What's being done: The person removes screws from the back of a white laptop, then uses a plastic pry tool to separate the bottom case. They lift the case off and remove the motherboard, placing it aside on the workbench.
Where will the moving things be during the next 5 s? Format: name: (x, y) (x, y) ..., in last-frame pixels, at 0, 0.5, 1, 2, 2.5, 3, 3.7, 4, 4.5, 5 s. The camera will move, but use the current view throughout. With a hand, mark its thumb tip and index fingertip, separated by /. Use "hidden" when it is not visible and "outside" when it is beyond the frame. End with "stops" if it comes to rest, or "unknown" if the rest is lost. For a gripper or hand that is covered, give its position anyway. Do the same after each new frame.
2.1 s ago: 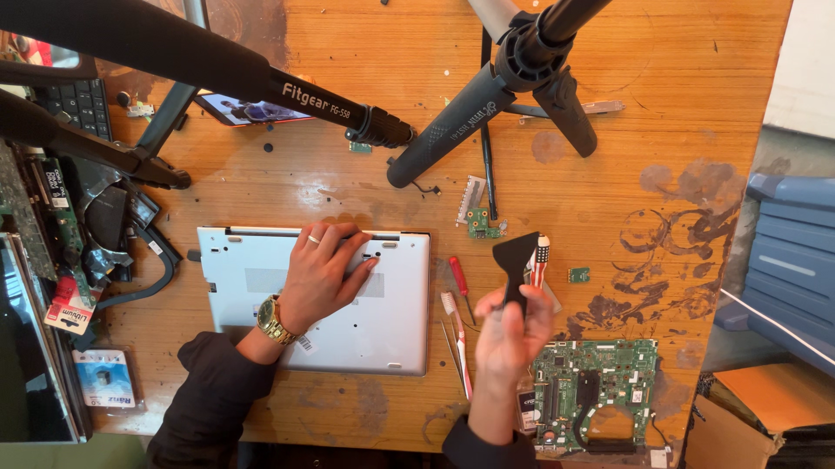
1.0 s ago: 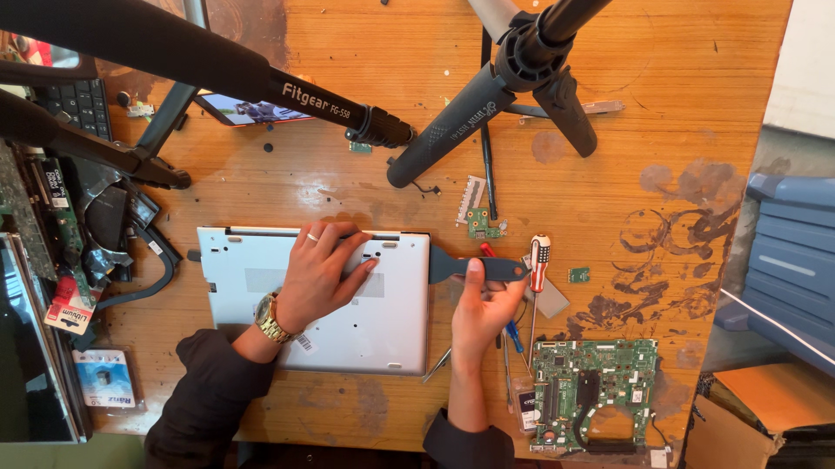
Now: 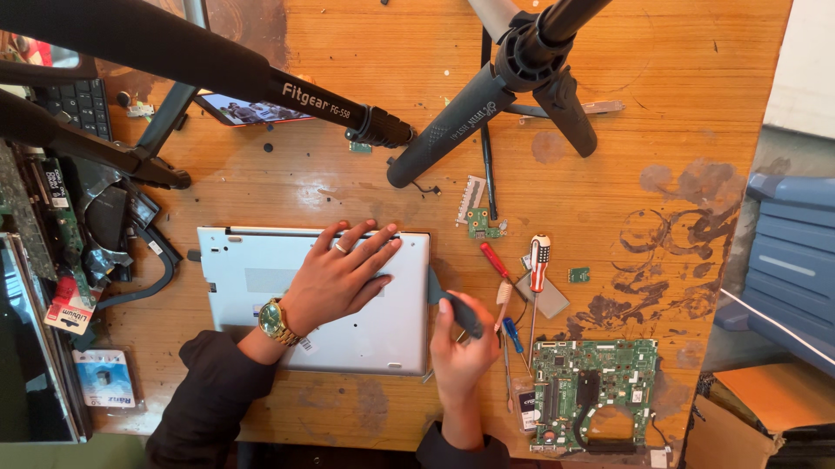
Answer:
black plastic pry tool: (454, 306) (470, 313) (454, 330) (462, 351) (468, 348) (470, 342) (469, 341) (460, 351) (469, 344) (470, 344)
left hand: (390, 279)/(395, 239) (389, 278)/(395, 241) (389, 279)/(395, 243) (389, 280)/(393, 242) (388, 279)/(381, 232) (388, 279)/(381, 233) (388, 276)/(380, 233) (389, 276)/(380, 234) (388, 276)/(378, 231) (383, 276)/(375, 239)
right hand: (446, 302)/(467, 296) (467, 312)/(513, 298) (447, 330)/(485, 333) (461, 352)/(513, 344) (465, 350)/(520, 343) (467, 344)/(520, 335) (465, 342)/(519, 333) (449, 349)/(508, 360) (457, 344)/(519, 332) (462, 346)/(516, 327)

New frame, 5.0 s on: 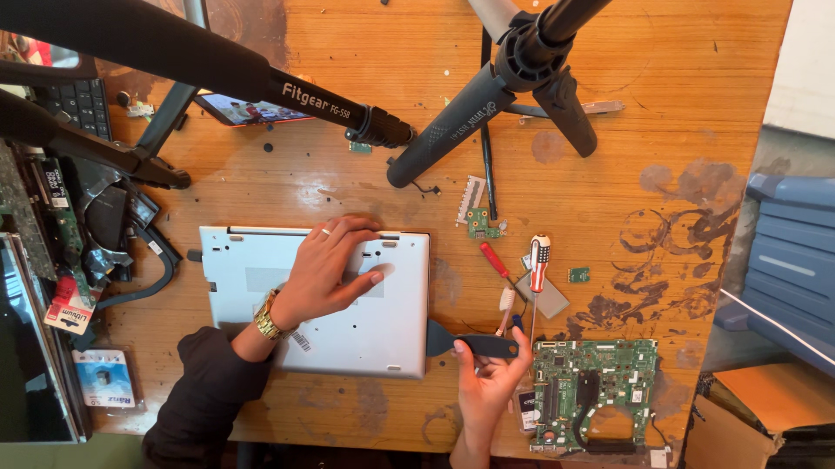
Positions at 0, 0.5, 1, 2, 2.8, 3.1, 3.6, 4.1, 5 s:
black plastic pry tool: (470, 344) (456, 360) (464, 356) (464, 358) (453, 369) (423, 423) (395, 415) (392, 418) (374, 417)
right hand: (461, 345)/(515, 326) (446, 358)/(503, 367) (452, 357)/(514, 346) (457, 357)/(513, 353) (446, 368)/(498, 380) (423, 427)/(424, 423) (383, 435)/(382, 434) (377, 432)/(376, 433) (362, 440)/(360, 431)

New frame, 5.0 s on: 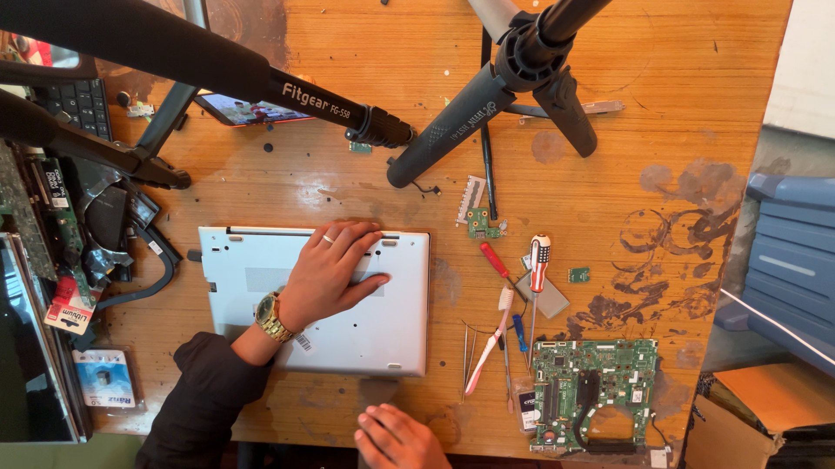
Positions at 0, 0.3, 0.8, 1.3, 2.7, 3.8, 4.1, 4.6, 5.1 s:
black plastic pry tool: (374, 417) (358, 417) (355, 417) (337, 416) (330, 415) (289, 417) (284, 418) (278, 417) (252, 417)
left hand: (387, 279)/(375, 232) (383, 276)/(376, 233) (386, 274)/(377, 233) (383, 272)/(376, 234) (295, 284)/(293, 253) (248, 281)/(232, 245) unknown
right hand: (363, 439)/(360, 431) (349, 431)/(346, 426) (348, 430)/(345, 420) (327, 436)/(326, 429) (325, 422)/(329, 414) (282, 425)/(277, 411) (280, 425)/(275, 410) (272, 417)/(269, 402) (245, 417)/(245, 405)

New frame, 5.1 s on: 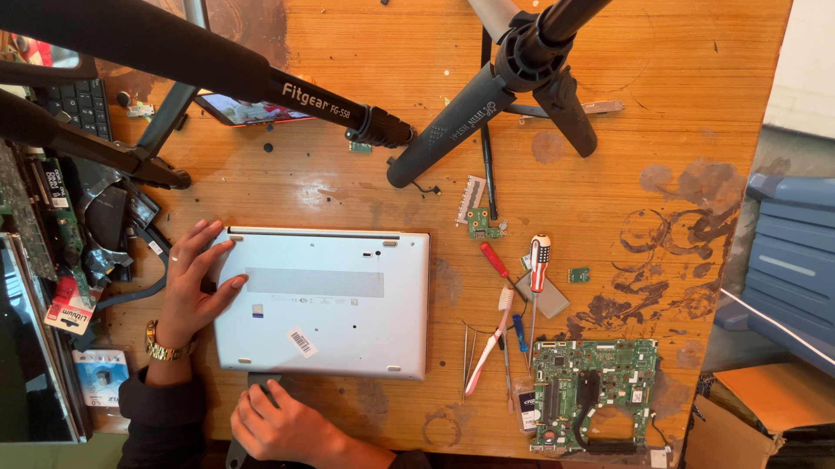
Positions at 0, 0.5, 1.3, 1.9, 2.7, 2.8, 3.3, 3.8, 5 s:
black plastic pry tool: (250, 417) (248, 417) (142, 447) (134, 377) (136, 321) (142, 322) (163, 336) (169, 345) (152, 323)
right hand: (243, 416)/(244, 404) (240, 416)/(239, 404) (174, 451)/(161, 445) (154, 370)/(128, 371) (136, 333)/(134, 319) (143, 334)/(140, 322) (165, 339)/(158, 325) (175, 353)/(169, 345) (168, 320)/(165, 320)

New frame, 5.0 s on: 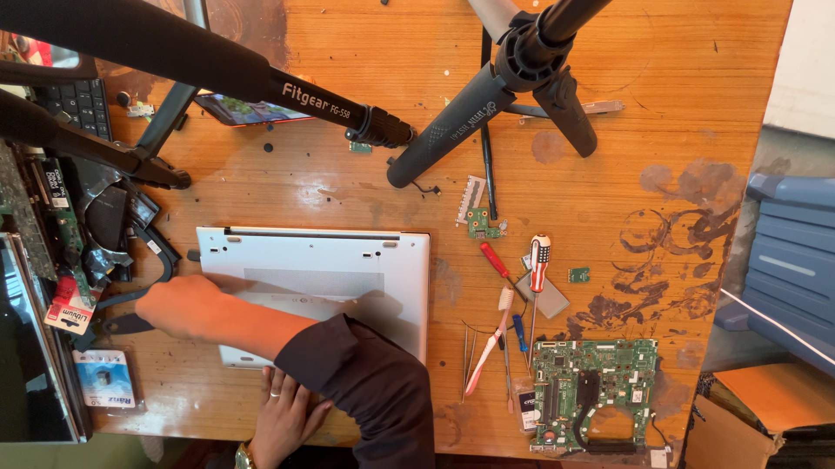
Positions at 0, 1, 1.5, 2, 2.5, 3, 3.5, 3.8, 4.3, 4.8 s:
black plastic pry tool: (154, 320) (124, 291) (142, 264) (119, 269) (115, 312) (429, 288) (519, 298) (470, 285) (470, 285) (482, 279)
pink and white toothbrush: (492, 341) (492, 341) (492, 341) (492, 341) (492, 341) (492, 341) (492, 341) (492, 341) (492, 341) (475, 373)
left hand: (328, 403)/(308, 371) (320, 406)/(306, 375) (321, 408)/(306, 383) (324, 405)/(307, 374) (329, 403)/(307, 373) (276, 357)/(259, 321) (232, 266)/(199, 231) stops
right hand: (170, 318)/(167, 318) (142, 289)/(138, 287) (159, 274)/(157, 272) (146, 272)/(141, 264) (145, 305)/(138, 301) (434, 311)/(442, 275) (504, 307)/(529, 293) (399, 291)/(431, 263) (499, 293)/(506, 280) (481, 289)/(496, 267)

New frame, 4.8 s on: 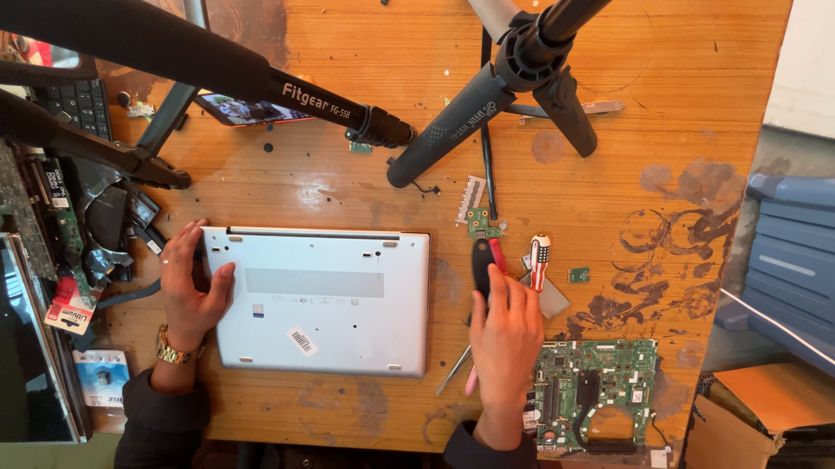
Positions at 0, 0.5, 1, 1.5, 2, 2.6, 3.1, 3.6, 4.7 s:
black plastic pry tool: (481, 280) (495, 279) (505, 274) (478, 316) (490, 363) (469, 285) (472, 286) (467, 296) (465, 317)
pink and white toothbrush: (474, 375) (471, 378) (475, 357) (469, 348) (520, 336) stops
metal tweezers: (457, 367) (458, 358) (458, 358) (458, 358) (507, 341) (507, 367) stops
left hand: (230, 263)/(201, 228) (229, 262)/(201, 227) (229, 263)/(201, 227) (230, 263)/(200, 226) (230, 264)/(200, 227) (332, 295)/(315, 245) (378, 257)/(379, 228) (373, 257)/(377, 236) (372, 262)/(378, 237)
right hand: (480, 290)/(495, 267) (491, 287)/(507, 274) (507, 287)/(514, 275) (484, 330)/(484, 316) (497, 373)/(497, 356) (464, 291)/(504, 259) (460, 290)/(513, 265) (452, 301)/(497, 275) (437, 314)/(459, 293)

